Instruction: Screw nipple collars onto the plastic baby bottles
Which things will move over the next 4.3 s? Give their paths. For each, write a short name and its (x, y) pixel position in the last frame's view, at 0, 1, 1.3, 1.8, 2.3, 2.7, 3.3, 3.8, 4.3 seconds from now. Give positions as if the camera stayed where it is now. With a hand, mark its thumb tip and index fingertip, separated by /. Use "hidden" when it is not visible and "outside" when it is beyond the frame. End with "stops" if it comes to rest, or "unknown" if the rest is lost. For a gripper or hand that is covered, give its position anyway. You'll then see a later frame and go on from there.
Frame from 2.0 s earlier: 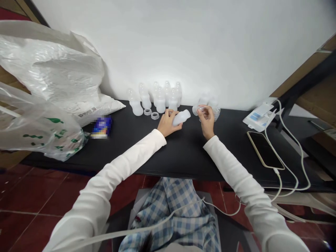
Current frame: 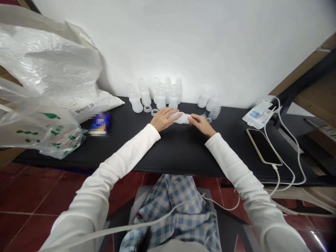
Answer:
frosted plastic baby bottle: (178, 118) (174, 116) (177, 124) (179, 122) (182, 122) (169, 110) (168, 105) stops
collar with clear nipple: (188, 119) (185, 115) (188, 122) (189, 119) (192, 121) (171, 99) (168, 95) stops
clear dome bottle cap: (216, 111) (190, 114) (192, 122) (193, 119) (195, 121) (172, 93) (169, 90) stops
translucent collar ring: (154, 112) (154, 112) (154, 112) (154, 112) (154, 112) (154, 112) (154, 112) (166, 115) (178, 118)
left hand: (175, 120)/(182, 114) (176, 121)/(178, 110) (182, 128)/(181, 118) (182, 126)/(183, 114) (185, 127)/(186, 115) (173, 113)/(167, 109) (170, 108)/(166, 105) (165, 117)/(160, 111) (178, 111)/(176, 116)
right hand: (189, 116)/(190, 123) (193, 114)/(191, 110) (190, 115)/(193, 121) (193, 112)/(191, 115) (196, 111)/(195, 118) (201, 110)/(196, 111) (198, 113)/(197, 116) (199, 118)/(199, 117) (203, 114)/(199, 114)

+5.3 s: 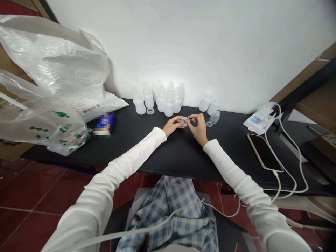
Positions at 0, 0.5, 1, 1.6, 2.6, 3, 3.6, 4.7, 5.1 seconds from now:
left hand: (187, 122)/(186, 119) (184, 123)/(180, 122) stops
right hand: (187, 119)/(189, 118) (183, 122)/(184, 122) (182, 121)/(185, 123) (183, 125)/(183, 122) (184, 121)/(186, 124) (184, 120)/(187, 122) (182, 122)/(187, 123) (181, 122)/(186, 122) (184, 120)/(187, 122)

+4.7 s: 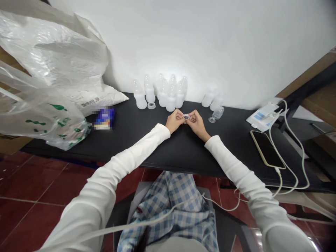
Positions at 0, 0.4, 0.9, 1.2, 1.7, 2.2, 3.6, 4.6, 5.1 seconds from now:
translucent collar ring: (186, 118) (186, 118) (187, 117) (194, 114) (213, 108) (211, 108) (189, 116) stops
clear silicone nipple: (186, 118) (187, 117) (191, 113) (198, 113) (217, 109) (216, 108) (194, 116) stops
frosted plastic baby bottle: (207, 99) (207, 99) (207, 99) (207, 99) (208, 100) (207, 100) (178, 115) stops
left hand: (185, 120)/(183, 117) (187, 118)/(183, 117) (186, 116)/(184, 113) (186, 116)/(187, 110) (209, 106)/(205, 100) (210, 105)/(204, 104) (175, 108)/(172, 111) stops
right hand: (183, 118)/(189, 117) (186, 116)/(189, 118) (189, 114)/(188, 113) (194, 112)/(199, 113) (217, 106)/(220, 107) (214, 106)/(216, 109) (192, 118)/(192, 118) (193, 116)/(193, 112) (187, 122)/(189, 114)

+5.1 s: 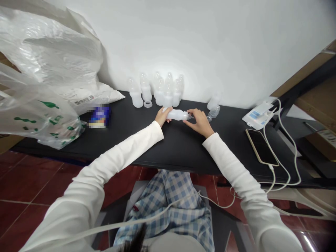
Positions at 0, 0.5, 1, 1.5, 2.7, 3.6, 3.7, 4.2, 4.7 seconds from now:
clear dome bottle cap: (215, 111) (215, 111) (215, 111) (215, 111) (215, 111) (212, 105) (206, 106) (192, 112) (191, 118)
left hand: (172, 108)/(170, 110) (174, 108)/(172, 111) (174, 108)/(171, 110) (174, 106)/(173, 113) (179, 120)/(180, 113) (172, 105)/(168, 107) (172, 105)/(168, 107) (173, 106)/(170, 108) (176, 108)/(172, 111)
right hand: (183, 120)/(186, 112) (185, 118)/(188, 122) (182, 121)/(185, 113) (185, 116)/(186, 113) (189, 114)/(187, 111) (213, 106)/(218, 103) (209, 107)/(214, 105) (195, 111)/(198, 111) (189, 117)/(190, 115)

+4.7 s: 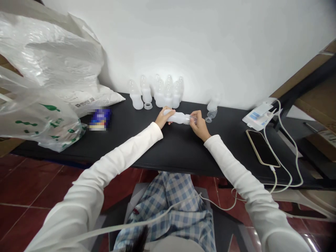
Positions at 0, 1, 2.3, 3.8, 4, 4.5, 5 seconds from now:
translucent collar ring: (187, 119) (188, 118) (154, 93) stops
frosted plastic baby bottle: (176, 117) (178, 116) (154, 102) stops
clear dome bottle cap: (192, 120) (193, 119) (154, 87) stops
translucent collar ring: (148, 106) (148, 106) hidden (174, 124) (178, 124) (184, 115) (180, 114)
clear silicone nipple: (208, 120) (208, 120) hidden (200, 118) (199, 118) (199, 115) (194, 114)
left hand: (177, 109)/(172, 113) (176, 119)/(179, 111) (158, 108)/(150, 99) (179, 125)/(177, 125) (180, 126)/(182, 124) (186, 116)/(187, 113) (178, 109)/(177, 112)
right hand: (189, 118)/(190, 116) (191, 117)/(192, 116) (204, 114)/(206, 117) (204, 119)/(195, 110) (202, 119)/(195, 110) (205, 119)/(196, 113) (195, 114)/(191, 116)

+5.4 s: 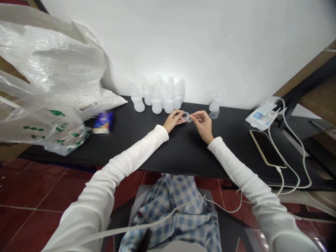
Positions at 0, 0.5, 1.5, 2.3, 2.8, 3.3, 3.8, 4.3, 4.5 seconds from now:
left hand: (184, 112)/(184, 113) (189, 116)/(188, 116) (188, 119)/(186, 117) (189, 119)/(185, 119) (188, 122)/(184, 118) stops
right hand: (190, 115)/(194, 115) (190, 117)/(191, 116) (187, 118)/(186, 118) (185, 118)/(189, 120) stops

